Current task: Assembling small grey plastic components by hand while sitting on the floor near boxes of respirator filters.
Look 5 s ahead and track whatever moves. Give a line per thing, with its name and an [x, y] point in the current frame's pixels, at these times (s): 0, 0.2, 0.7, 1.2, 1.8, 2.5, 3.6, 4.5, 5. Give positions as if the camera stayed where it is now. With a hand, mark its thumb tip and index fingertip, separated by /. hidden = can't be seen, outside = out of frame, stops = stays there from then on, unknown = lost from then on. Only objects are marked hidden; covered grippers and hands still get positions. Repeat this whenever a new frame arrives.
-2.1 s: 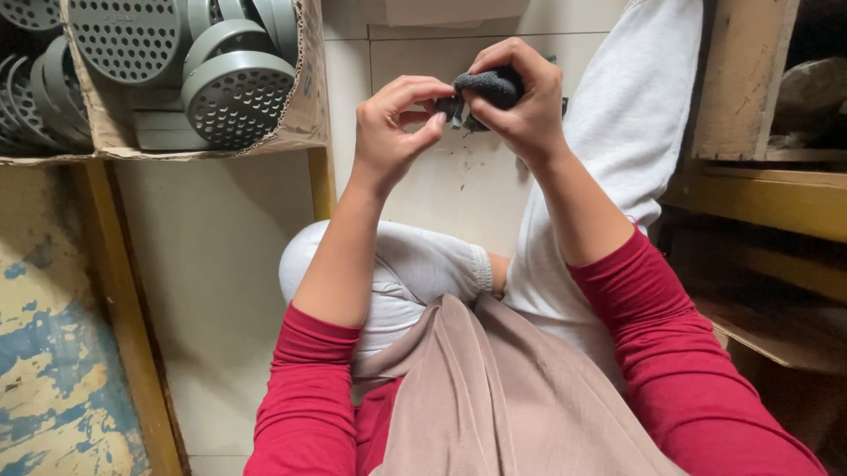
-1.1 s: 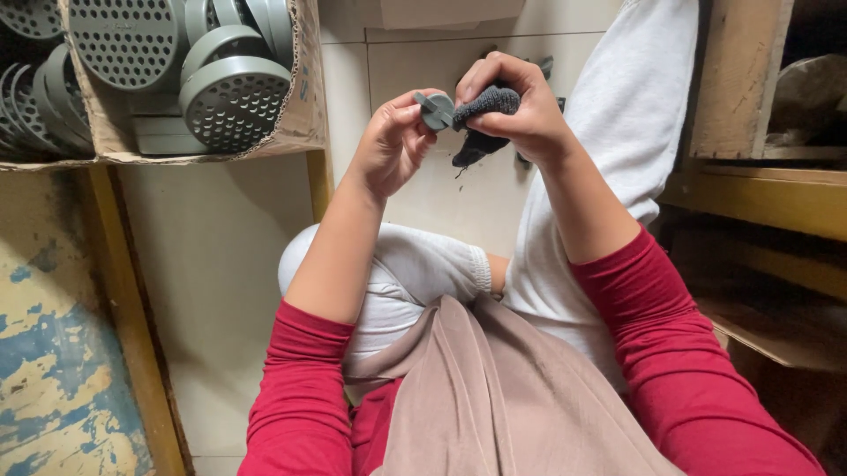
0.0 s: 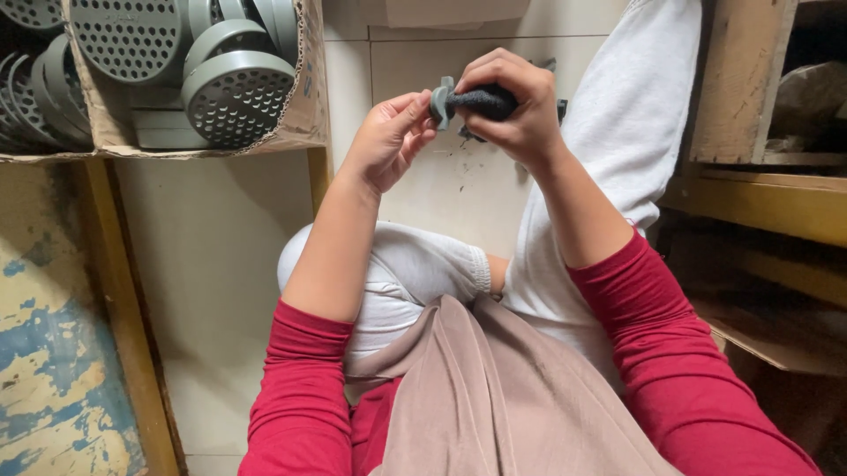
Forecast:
dark grey cloth: [487, 102] [486, 100] [473, 110] [473, 111] [476, 107] [457, 126] [487, 101] [473, 130] [483, 105]
small grey plastic winged plug: [442, 103] [445, 108] [440, 108] [435, 98] [433, 96] [420, 79] [460, 58] [444, 86] [445, 90]
left hand: [429, 95]/[436, 111] [432, 100]/[440, 113] [432, 99]/[433, 116] [421, 90]/[432, 102] [417, 87]/[432, 97] [407, 77]/[409, 80] [442, 107]/[422, 105] [445, 107]/[436, 67] [441, 110]/[437, 82]
right hand: [458, 105]/[461, 92] [457, 98]/[462, 87] [446, 110]/[450, 100] [440, 112]/[449, 101] [449, 106]/[455, 96] [426, 131]/[441, 116] [479, 62]/[477, 60] [462, 91]/[447, 90] [472, 97]/[455, 96]

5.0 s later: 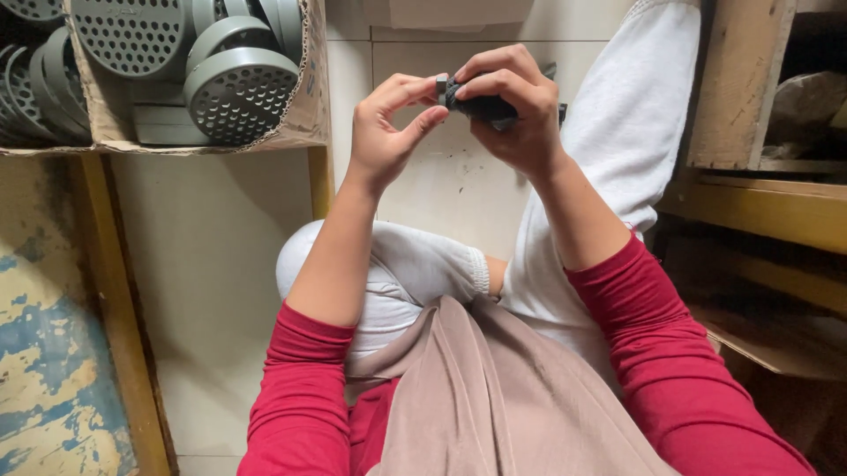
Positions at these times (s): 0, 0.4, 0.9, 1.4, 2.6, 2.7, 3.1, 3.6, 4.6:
dark grey cloth: [487, 107] [486, 107] [482, 105] [488, 107] [483, 116] [481, 107] [477, 120] [508, 99] [489, 108]
small grey plastic winged plug: [449, 91] [450, 95] [450, 97] [452, 99] [447, 106] [450, 106] [448, 110] [449, 98] [431, 78]
left hand: [444, 111]/[441, 84] [449, 114]/[447, 88] [451, 121]/[450, 96] [450, 116]/[450, 85] [447, 121]/[446, 102] [450, 121]/[451, 102] [448, 121]/[447, 104] [447, 117]/[445, 84] [432, 96]/[419, 70]
right hand: [476, 99]/[460, 98] [475, 97]/[458, 96] [460, 88]/[457, 94] [486, 105]/[472, 89] [470, 99]/[454, 107] [457, 89]/[456, 97] [463, 98]/[454, 108] [502, 109]/[505, 78] [478, 103]/[479, 88]

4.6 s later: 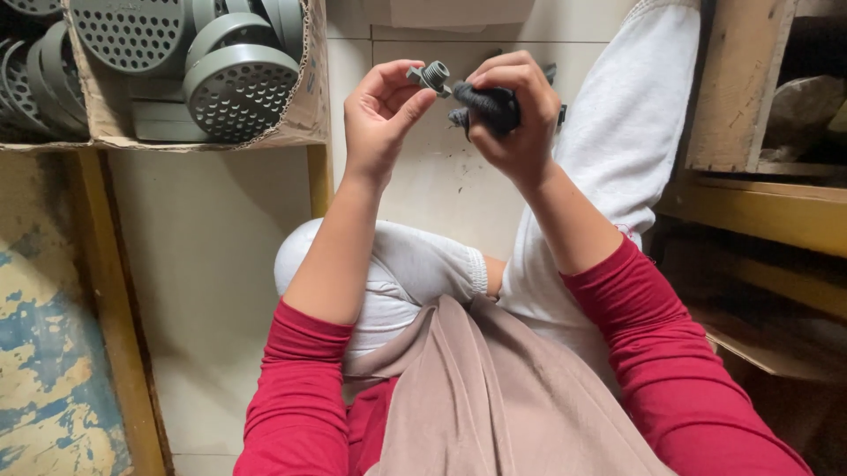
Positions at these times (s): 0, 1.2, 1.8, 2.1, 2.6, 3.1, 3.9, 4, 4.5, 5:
small grey plastic winged plug: [433, 77] [439, 96] [450, 97] [443, 88] [454, 93] [458, 100] [446, 76] [444, 77] [425, 78] [434, 84]
left hand: [433, 95]/[420, 69] [421, 95]/[453, 85] [432, 106]/[454, 76] [426, 97]/[438, 66] [439, 105]/[448, 74] [448, 113]/[455, 86] [440, 93]/[437, 62] [441, 93]/[436, 63] [430, 99]/[411, 48] [440, 106]/[420, 50]
right hand: [480, 103]/[481, 87] [479, 81]/[480, 78] [473, 83]/[479, 97] [476, 100]/[477, 108] [475, 99]/[487, 91] [475, 95]/[490, 92] [471, 110]/[478, 95] [484, 88]/[494, 72] [478, 101]/[484, 84] [477, 95]/[481, 80]

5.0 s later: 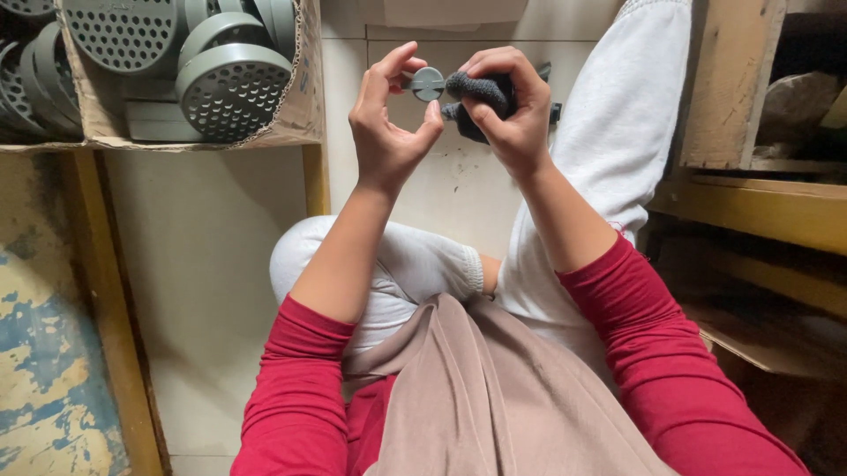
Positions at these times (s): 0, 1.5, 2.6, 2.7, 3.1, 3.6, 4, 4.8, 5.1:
dark grey cloth: [480, 100] [484, 111] [458, 146] [460, 137] [483, 78] outside [543, 81] [533, 98] [512, 109]
small grey plastic winged plug: [426, 83] [447, 96] [448, 89] [453, 79] [487, 38] hidden hidden hidden hidden
small grey plastic winged plug: hidden hidden hidden hidden hidden [462, 91] [462, 91] [456, 113] [461, 103]
left hand: [433, 105]/[412, 50] [443, 111]/[443, 80] [438, 106]/[421, 54] [439, 102]/[417, 52] [434, 104]/[421, 75] [447, 115]/[444, 94] [452, 134]/[446, 103] [450, 121]/[454, 110] [459, 110]/[456, 91]
right hand: [469, 94]/[473, 79] [460, 105]/[473, 92] [441, 93]/[428, 70] [451, 81]/[436, 63] [508, 13]/[485, 19] outside [537, 68]/[551, 34] [509, 94]/[524, 70] [491, 111]/[492, 83]

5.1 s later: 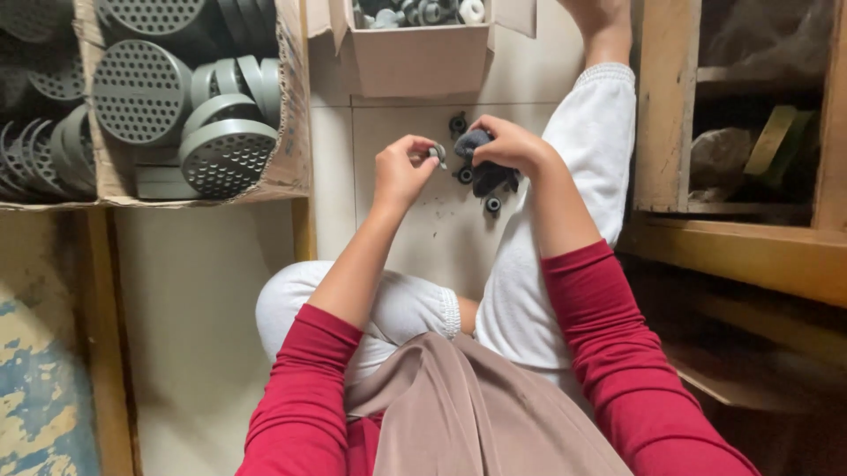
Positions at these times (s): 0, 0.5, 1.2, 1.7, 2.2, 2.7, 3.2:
dark grey cloth: [484, 159] [455, 180] [429, 139] [442, 142] [440, 154] [451, 159] [438, 165]
small grey plastic winged plug: [437, 155] [424, 166] [406, 143] [397, 132] [392, 138] [406, 149] [408, 128]
left hand: [436, 161]/[433, 144] [431, 171]/[431, 154] [426, 164]/[404, 124] [412, 144]/[391, 114] [404, 147]/[389, 116] [426, 163]/[391, 110] [409, 137]/[398, 119]
right hand: [465, 161]/[466, 136] [457, 184]/[456, 142] [429, 149]/[423, 102] [440, 138]/[439, 98] [433, 144]/[432, 116] [438, 145]/[449, 118] [426, 153]/[431, 130]

